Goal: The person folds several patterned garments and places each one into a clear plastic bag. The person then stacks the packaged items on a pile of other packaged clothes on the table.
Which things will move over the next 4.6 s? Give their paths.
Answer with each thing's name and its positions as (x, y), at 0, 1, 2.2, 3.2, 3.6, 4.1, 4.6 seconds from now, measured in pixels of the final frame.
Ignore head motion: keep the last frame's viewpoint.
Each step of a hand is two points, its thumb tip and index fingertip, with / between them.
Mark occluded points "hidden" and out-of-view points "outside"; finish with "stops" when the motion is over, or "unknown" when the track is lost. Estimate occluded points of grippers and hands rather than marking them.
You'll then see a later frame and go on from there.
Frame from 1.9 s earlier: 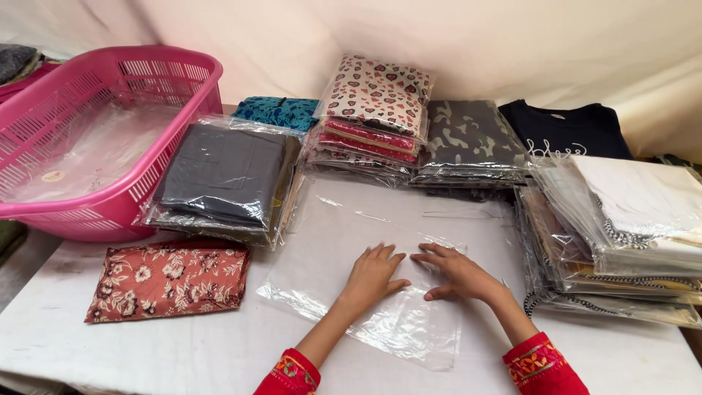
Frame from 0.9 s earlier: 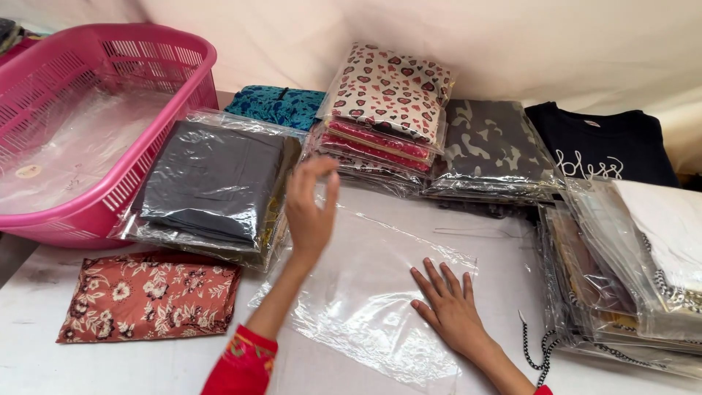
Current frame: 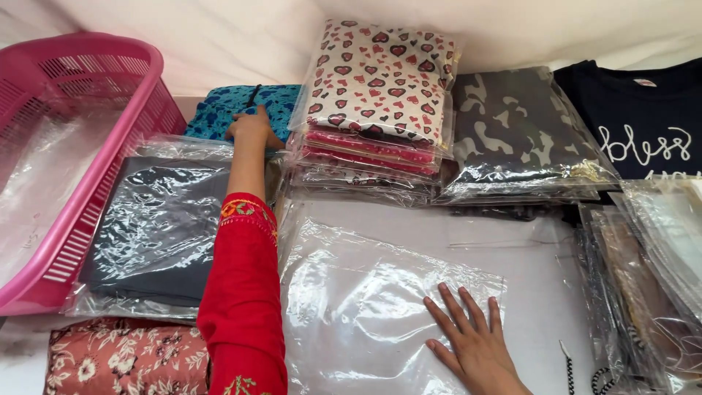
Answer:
clear plastic bag: (378, 318) (378, 315) (384, 311) (373, 315) (368, 332) stops
blue floral garment: (247, 112) (238, 115) (241, 119) (352, 235) (416, 302) (408, 310) (416, 318)
left hand: (287, 150)/(258, 105) (267, 153)/(259, 109) (264, 134)/(251, 102) unknown
right hand: (429, 345)/(430, 302) (425, 343)/(425, 299) (426, 339)/(424, 297) (427, 327)/(427, 285) (482, 315)/(467, 296) (426, 275)/(441, 231) (412, 282)/(420, 248)

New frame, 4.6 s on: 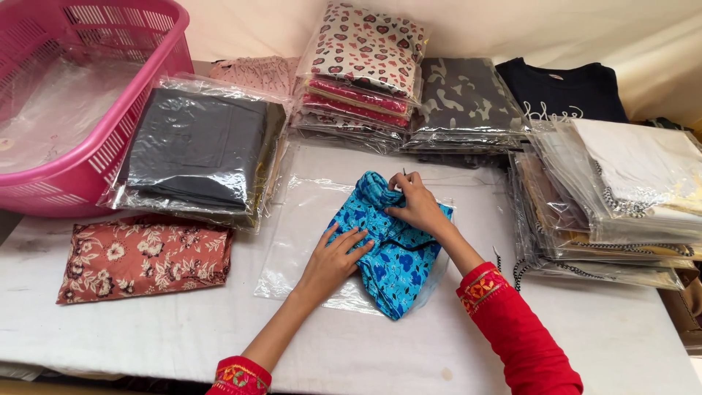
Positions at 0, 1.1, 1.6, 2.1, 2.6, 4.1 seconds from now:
clear plastic bag: (346, 247) (347, 220) (352, 214) (350, 212) (353, 216) (359, 218)
blue floral garment: (386, 244) (462, 264) (466, 259) (446, 243) (441, 257) (352, 214)
left hand: (357, 264)/(372, 240) (401, 269)/(390, 221) (401, 226)/(406, 213) (404, 226)/(415, 208) (412, 248)/(410, 216) (427, 268)/(420, 222)
right hand: (384, 212)/(391, 186) (462, 279)/(466, 234) (461, 273)/(467, 230) (424, 256)/(429, 207) (415, 268)/(406, 236) (347, 246)/(336, 206)

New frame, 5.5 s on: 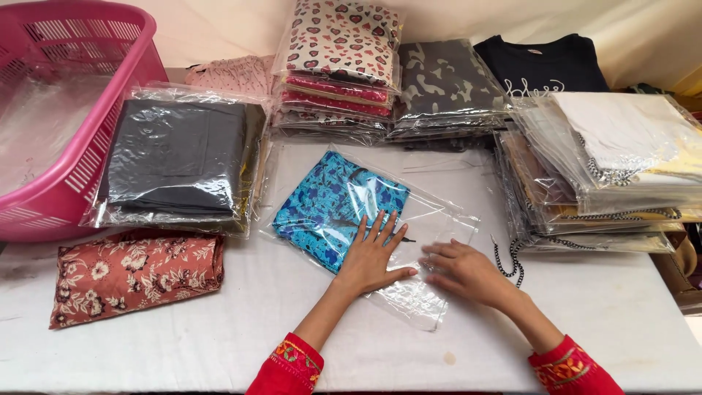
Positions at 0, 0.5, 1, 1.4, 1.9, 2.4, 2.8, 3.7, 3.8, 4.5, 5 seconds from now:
clear plastic bag: (367, 233) (376, 240) (376, 250) (373, 246) (379, 245) (375, 244) (380, 246) (382, 249) (382, 247) (373, 245) (375, 252)
blue floral garment: (340, 211) (347, 218) (359, 216) stops
left hand: (415, 273)/(404, 223) (416, 329)/(418, 285) (352, 345)/(350, 319) (382, 294)/(389, 271) (395, 291)/(397, 267) (381, 307)/(393, 285) (393, 296)/(393, 279) (400, 300)/(403, 279) (400, 300)/(404, 278) (400, 359)/(393, 299) (332, 316)/(339, 290)
right hand: (429, 279)/(422, 253) (418, 234)/(402, 218) (430, 273)/(419, 258) (443, 290)/(444, 289) (406, 338)/(401, 325) (422, 317)/(421, 308) (414, 318)/(407, 296) (391, 272)/(387, 240) (390, 270)/(384, 241) (444, 296)/(434, 266) (446, 294)/(425, 269)

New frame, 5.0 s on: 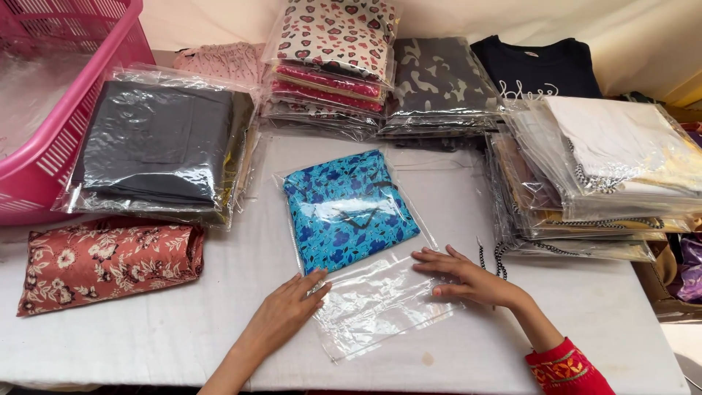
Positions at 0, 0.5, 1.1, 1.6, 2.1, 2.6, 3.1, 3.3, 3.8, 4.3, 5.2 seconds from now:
clear plastic bag: (364, 246) (368, 239) (353, 211) (354, 206) (349, 208) (344, 212) (282, 181) (332, 206) (351, 223) (353, 223) (356, 28)
blue floral garment: (350, 210) (353, 210) (351, 210) (353, 205) (349, 208) (344, 211) (282, 178) (332, 204) (351, 220) (353, 222) (356, 27)
left hand: (316, 309)/(325, 283) (324, 304)/(327, 285) (310, 267)/(283, 234) (344, 251)/(343, 219) (344, 251)/(337, 215) (311, 222)/(276, 204) (326, 154)/(317, 111) (397, 221)/(396, 186) (302, 209)/(292, 192) (294, 220)/(294, 216) (299, 48)/outside
right hand: (433, 292)/(413, 266) (453, 255)/(429, 246) (420, 225)/(421, 219) (411, 226)/(427, 190) (374, 225)/(377, 189) (378, 217)/(375, 188) (419, 188)/(402, 174) (427, 183)/(406, 175) (398, 199)/(415, 173) (406, 227)/(418, 208) (415, 56)/(419, 45)

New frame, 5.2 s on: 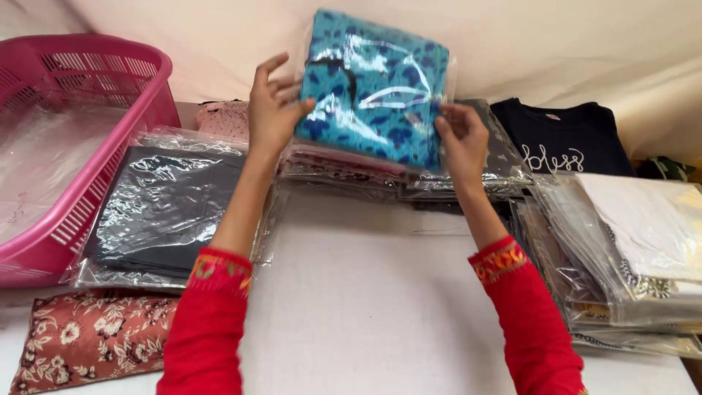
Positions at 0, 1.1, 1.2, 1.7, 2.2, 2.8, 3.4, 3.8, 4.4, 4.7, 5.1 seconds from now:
clear plastic bag: (375, 92) (354, 87) (354, 85) (354, 94) (346, 85) stops
blue floral garment: (375, 91) (354, 87) (354, 85) (354, 94) (346, 83) stops
pink polka-dot garment: (224, 118) (224, 118) (224, 118) (224, 118) (224, 118) (224, 118) (231, 126) (234, 125) (233, 125) (232, 126) (228, 85)
left hand: (315, 110)/(283, 61) (347, 104)/(329, 76) (347, 103)/(329, 74) (339, 106)/(320, 77) (368, 307)/(352, 267) (258, 199)/(237, 161) (257, 147)/(259, 139) (262, 157)/(259, 141) (276, 149)/(249, 127) (252, 134)/(248, 131) (216, 86)/(205, 89)
right hand: (436, 121)/(440, 110) (363, 93)/(375, 68) (363, 89)/(374, 67) (419, 109)/(421, 92) (370, 284)/(370, 251) (330, 313)/(327, 267) (323, 320)/(319, 273) (325, 318)/(323, 269) stops

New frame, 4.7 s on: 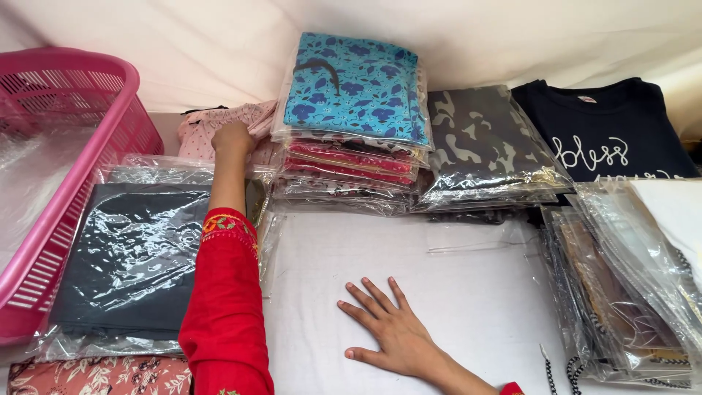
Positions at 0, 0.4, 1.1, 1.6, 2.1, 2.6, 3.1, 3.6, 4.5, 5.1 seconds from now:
pink polka-dot garment: (225, 132) (212, 88) (437, 163) (416, 345) (412, 328) (406, 335) stops
clear plastic bag: hidden hidden hidden hidden hidden hidden (13, 193) (8, 201) (56, 168) outside
left hand: (248, 138)/(243, 134) (198, 91)/(187, 95) (368, 124)/(371, 120) (371, 336)/(343, 292) (390, 373)/(364, 321) (23, 184)/outside (55, 222)/(62, 240) outside (148, 178)/(142, 181) outside
right hand: (345, 356)/(340, 302) (344, 357)/(342, 304) (510, 278)/(416, 255) (464, 328)/(491, 281) (414, 329)/(420, 282) (410, 331)/(417, 284) stops

